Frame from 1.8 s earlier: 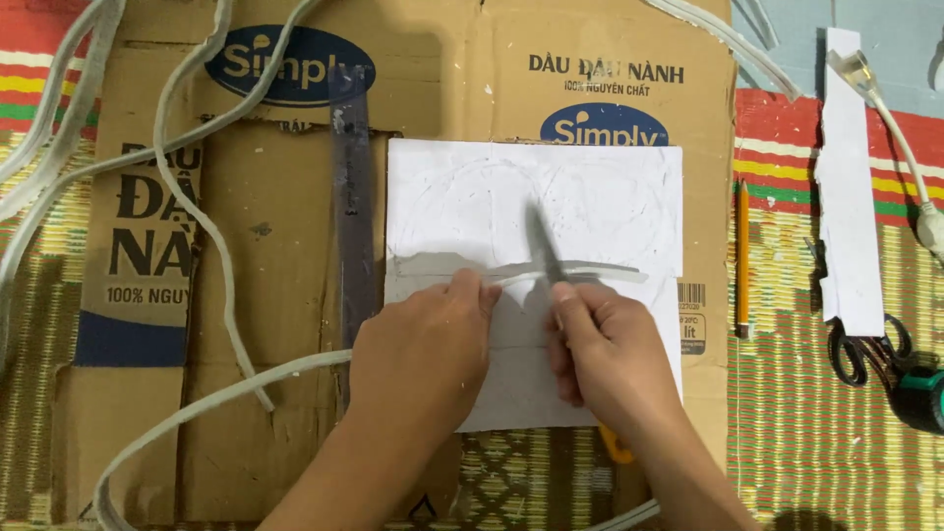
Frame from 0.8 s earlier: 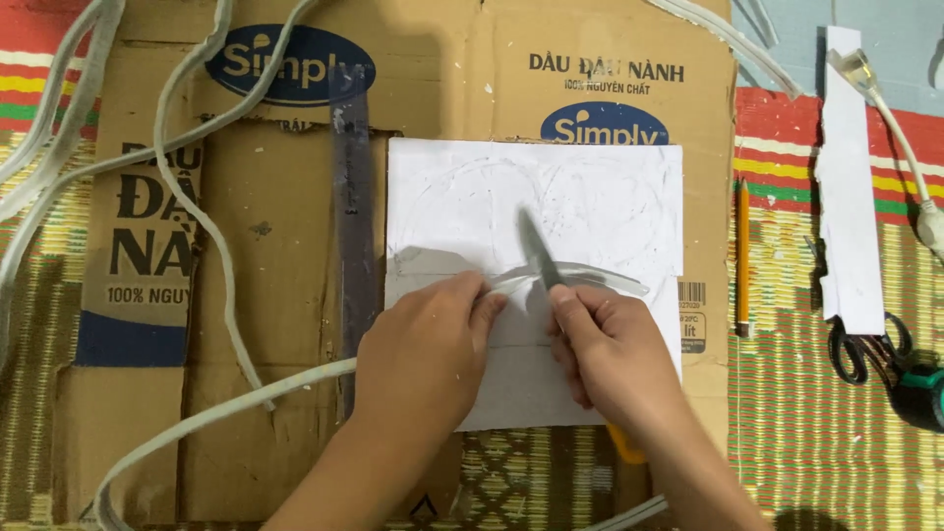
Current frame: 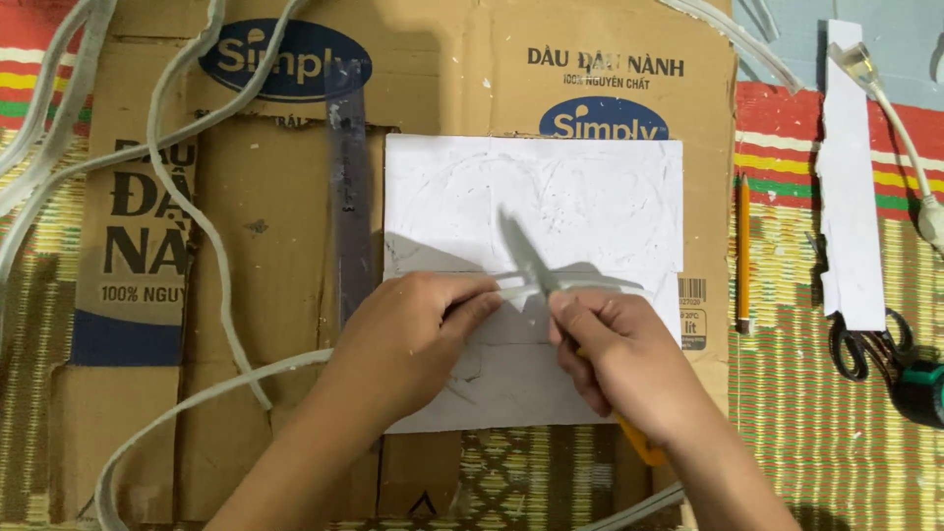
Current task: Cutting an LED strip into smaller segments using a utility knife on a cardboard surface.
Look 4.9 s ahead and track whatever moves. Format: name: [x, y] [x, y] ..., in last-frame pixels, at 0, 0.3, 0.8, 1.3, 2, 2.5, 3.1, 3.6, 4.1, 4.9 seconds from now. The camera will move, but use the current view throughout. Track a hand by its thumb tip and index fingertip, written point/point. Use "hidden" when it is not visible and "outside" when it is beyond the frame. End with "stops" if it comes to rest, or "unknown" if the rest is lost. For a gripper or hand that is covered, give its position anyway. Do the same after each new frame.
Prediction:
knife with yellow handle: [549, 286] [546, 281] [520, 284] [550, 278] [545, 278] [554, 276] [530, 287] [542, 282] [529, 288] [514, 290]
long white LED strip: [295, 363] [297, 359] [299, 362] [308, 368] [313, 374] [311, 370] [315, 370] [312, 372] [308, 370] [315, 388]
left hand: [500, 292]/[505, 289] [500, 287]/[506, 293] [489, 285]/[472, 333] [495, 284]/[486, 332] [501, 282]/[499, 324] [496, 286]/[472, 340] [499, 282]/[492, 327] [499, 285]/[496, 330] [497, 285]/[498, 312] [517, 303]/[503, 337]
right hand: [556, 294]/[561, 346] [551, 288]/[551, 342] [531, 289]/[508, 359] [564, 278]/[550, 355] [563, 278]/[553, 359] [572, 272]/[557, 349] [546, 286]/[543, 365] [558, 282]/[547, 358] [546, 291]/[549, 368] [523, 308]/[529, 335]

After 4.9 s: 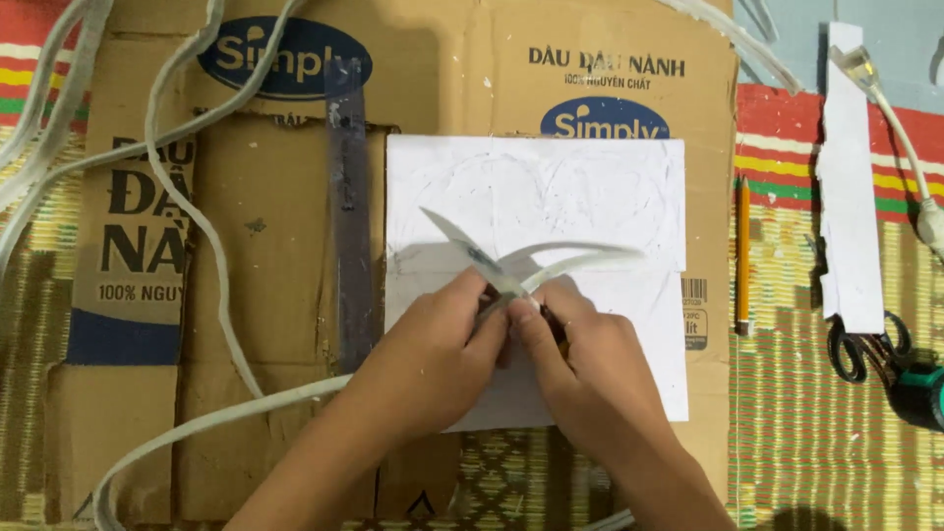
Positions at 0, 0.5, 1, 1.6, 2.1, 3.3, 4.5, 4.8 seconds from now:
knife with yellow handle: [512, 291] [528, 297] [532, 278] [536, 279] [536, 279] [544, 273] [546, 284] [542, 281]
long white LED strip: [311, 389] [326, 393] [342, 385] [339, 403] [338, 413] [344, 403] [354, 387] [354, 386]
left hand: [515, 304]/[501, 339] [519, 305]/[548, 304] [522, 286]/[528, 312] [527, 282]/[555, 287] [530, 280]/[559, 288] [540, 286]/[506, 320] [547, 298]/[568, 273] [543, 296]/[564, 261]
right hand: [521, 309]/[526, 336] [541, 301]/[548, 346] [548, 290]/[556, 343] [553, 293]/[563, 348] [557, 295]/[540, 330] [567, 296]/[534, 260] [565, 297]/[531, 236] [564, 296]/[530, 238]

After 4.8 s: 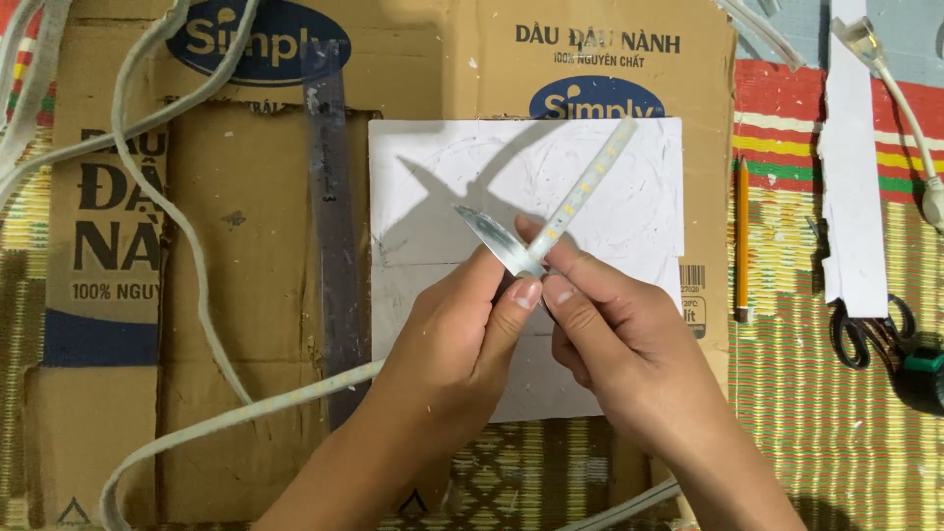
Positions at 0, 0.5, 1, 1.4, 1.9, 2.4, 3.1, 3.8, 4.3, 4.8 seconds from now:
long white LED strip: [333, 383] [334, 405] [336, 404] [333, 416] [313, 427] [301, 406] [298, 415] [295, 413] [288, 414] [307, 404]
left hand: [531, 285]/[554, 248] [530, 283]/[546, 241] [530, 273]/[502, 316] [529, 272]/[513, 317] [540, 285]/[584, 257] [523, 283]/[508, 337] [524, 290]/[533, 334] [518, 286]/[499, 338] [521, 286]/[491, 338] [520, 277]/[491, 333]
right hand: [554, 284]/[519, 225] [550, 282]/[504, 250] [551, 279]/[513, 232] [554, 281]/[513, 244] [541, 290]/[504, 233] [541, 290]/[502, 238] [549, 290]/[518, 228] [539, 286]/[519, 224] stops

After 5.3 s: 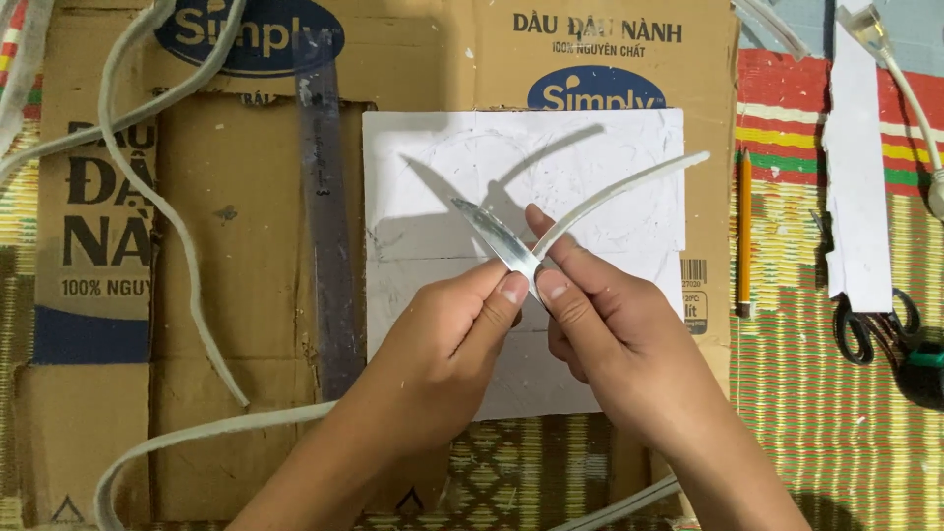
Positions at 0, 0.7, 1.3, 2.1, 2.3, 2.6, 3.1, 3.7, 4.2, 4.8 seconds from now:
long white LED strip: [297, 414] [302, 410] [299, 412] [305, 398] [306, 394] [306, 401] [298, 412] [298, 411] stops
left hand: [522, 277]/[521, 333] [520, 277]/[488, 334] [520, 277]/[486, 332] [522, 277]/[498, 333] [518, 275]/[487, 333] [518, 275]/[492, 332] [517, 277]/[490, 331] [518, 277]/[479, 332] stops
right hand: [547, 281]/[524, 213] [550, 281]/[522, 213] [551, 279]/[523, 214] [550, 280]/[524, 214] [549, 279]/[526, 212] [549, 277]/[524, 214] [542, 282]/[517, 217] [544, 282]/[510, 229] [548, 282]/[513, 226] [548, 280]/[519, 218]

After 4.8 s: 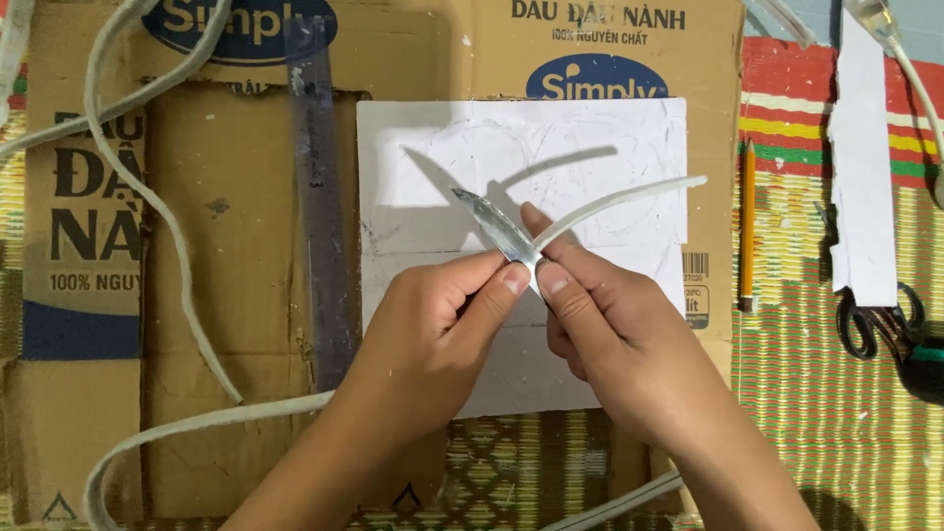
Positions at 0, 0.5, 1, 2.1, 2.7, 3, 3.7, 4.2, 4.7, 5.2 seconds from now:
knife with yellow handle: [529, 260] [529, 260] [525, 260] [529, 256] [524, 253] [542, 268] [533, 262] [517, 265] [502, 264] [510, 272]
long white LED strip: [297, 403] [296, 403] [288, 411] [305, 378] [306, 398] [287, 395] [264, 386] [274, 385] [272, 392] [271, 380]
left hand: [517, 269]/[476, 327] [518, 269]/[473, 322] [515, 269]/[495, 322] [517, 265]/[504, 322] [513, 263]/[483, 322] [464, 226]/[504, 227] [477, 272]/[459, 321] [495, 273]/[521, 267] [485, 268]/[498, 310] [501, 276]/[490, 326]
right hand: [548, 274]/[518, 211] [548, 276]/[517, 220] [540, 272]/[511, 218] [545, 274]/[521, 203] [540, 267]/[514, 207] [525, 298]/[523, 308] [534, 277]/[532, 333] [530, 274]/[514, 301] [521, 280]/[511, 309] [521, 284]/[534, 335]

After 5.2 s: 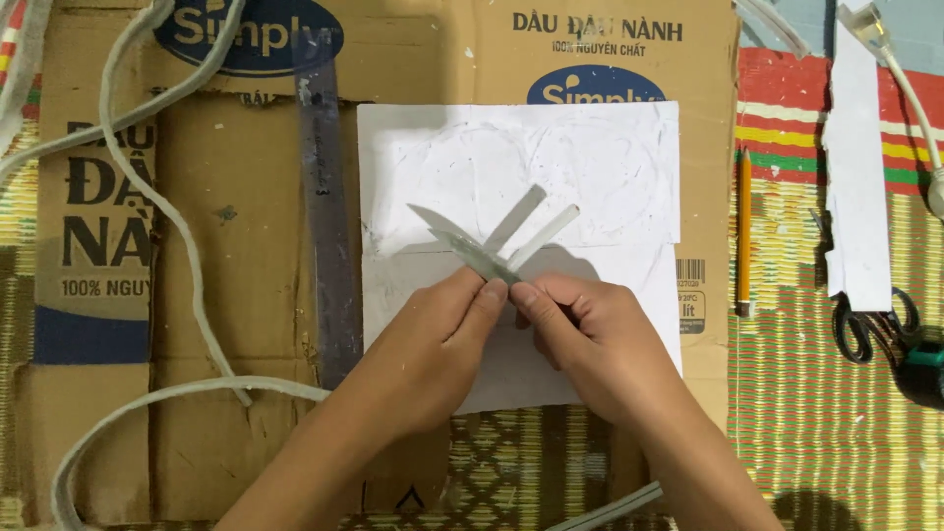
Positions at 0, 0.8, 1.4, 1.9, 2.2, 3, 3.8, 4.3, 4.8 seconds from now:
long white LED strip: [276, 383] [288, 399] [288, 400] [295, 410] [297, 422] [294, 416] [290, 392] [297, 395] [300, 396]
left hand: [500, 282]/[490, 331] [497, 271]/[476, 312] [496, 266]/[478, 310] [499, 269]/[505, 314] [499, 267]/[494, 324] [499, 267]/[500, 315] [509, 279]/[517, 236] [502, 272]/[520, 296] [504, 270]/[487, 325]

